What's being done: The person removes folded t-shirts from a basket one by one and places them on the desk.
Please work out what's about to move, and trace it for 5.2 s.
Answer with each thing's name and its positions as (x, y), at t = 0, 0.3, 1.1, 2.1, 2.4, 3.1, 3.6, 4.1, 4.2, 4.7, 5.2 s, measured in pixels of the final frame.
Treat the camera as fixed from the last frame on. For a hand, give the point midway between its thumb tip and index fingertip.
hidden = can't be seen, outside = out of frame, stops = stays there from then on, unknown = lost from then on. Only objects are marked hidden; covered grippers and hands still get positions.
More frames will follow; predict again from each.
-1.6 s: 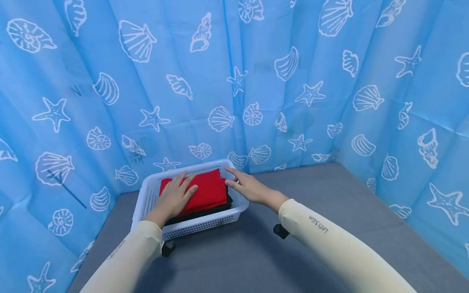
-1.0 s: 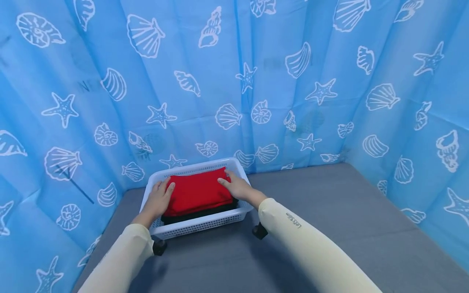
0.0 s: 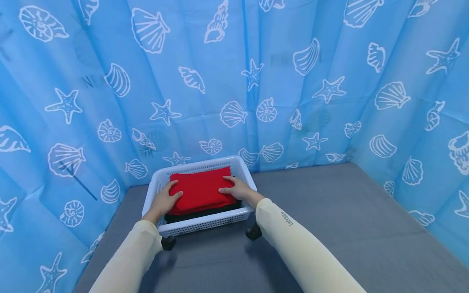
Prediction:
folded red t-shirt: (201, 190) (200, 191) (202, 190) (201, 188) (201, 185) (216, 177) (229, 174) (243, 173) (247, 172) (260, 174) (269, 174)
left hand: (183, 187) (186, 188) (187, 189) (185, 186) (185, 183) (197, 176) (210, 173) (225, 170) (229, 170) (241, 171) (250, 171)
right hand: (227, 183) (225, 184) (226, 185) (226, 180) (227, 177) (243, 169) (257, 167) (272, 166) (276, 166) (289, 168) (298, 170)

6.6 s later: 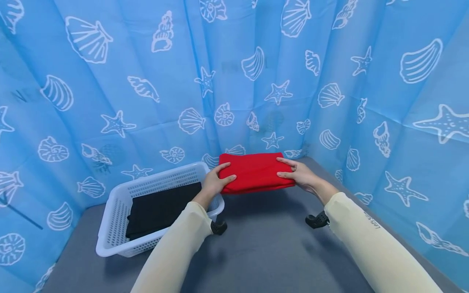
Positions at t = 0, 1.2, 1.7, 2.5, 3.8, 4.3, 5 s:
folded red t-shirt: (254, 172) (268, 177) (270, 182) (266, 190) stops
left hand: (237, 170) (251, 176) (252, 182) (249, 190) (245, 176) (234, 167) (198, 172)
right hand: (282, 166) (295, 171) (295, 178) (290, 188) (292, 176) (281, 170) (250, 173)

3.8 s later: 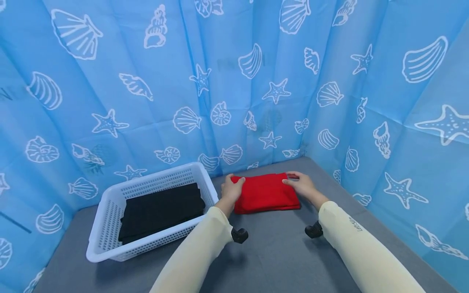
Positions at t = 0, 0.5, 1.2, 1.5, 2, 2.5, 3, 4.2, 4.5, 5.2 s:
left hand: (242, 177) (230, 168) (193, 173) (178, 175) (150, 181) (136, 190) (133, 196) (139, 207) stops
right hand: (290, 177) (279, 171) (247, 174) (232, 174) (211, 177) (194, 181) (188, 188) (191, 199) (191, 198) (189, 195)

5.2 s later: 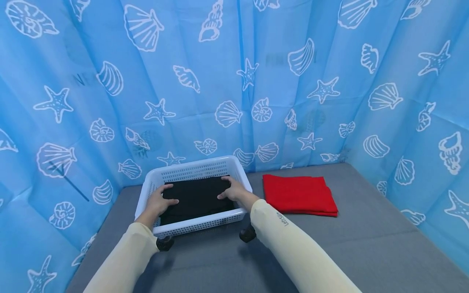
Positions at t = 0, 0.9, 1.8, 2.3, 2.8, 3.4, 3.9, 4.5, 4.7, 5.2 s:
large folded black t-shirt: (198, 199) (198, 199) (197, 198) (196, 197) (196, 193) (203, 190) (214, 195) (239, 203) (246, 209) (270, 221)
left hand: (178, 193) (179, 191) (179, 192) (177, 190) (177, 184) (181, 176) (192, 181) (210, 189) (217, 194) (235, 206)
right hand: (225, 188) (225, 188) (225, 189) (225, 185) (227, 179) (234, 172) (249, 175) (277, 182) (286, 189) (307, 202)

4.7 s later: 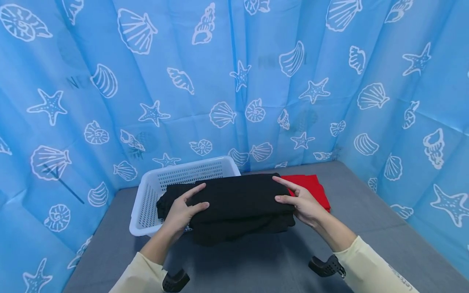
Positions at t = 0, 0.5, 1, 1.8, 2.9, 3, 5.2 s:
large folded black t-shirt: (240, 206) (264, 218) (282, 223) (310, 229) (334, 230) (336, 230) (341, 226)
left hand: (212, 193) (230, 204) (247, 208) (275, 215) (302, 218) stops
right hand: (279, 186) (300, 198) (317, 203) (348, 212) (370, 212) (371, 211) unknown

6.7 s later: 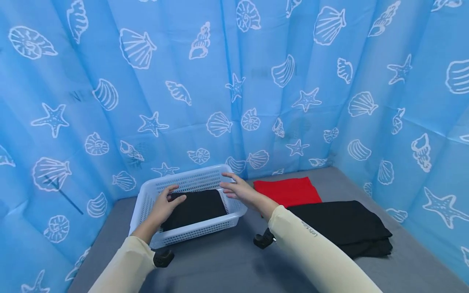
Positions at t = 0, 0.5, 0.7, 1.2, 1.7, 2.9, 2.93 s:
small folded black t-shirt: (193, 208) (193, 208) (193, 208) (193, 208) (194, 207) (191, 198) (192, 198)
left hand: (186, 190) (173, 203) (174, 206) (179, 210) (179, 207) (174, 196) (174, 196)
right hand: (226, 178) (217, 192) (217, 195) (215, 201) (215, 200) (216, 188) (216, 188)

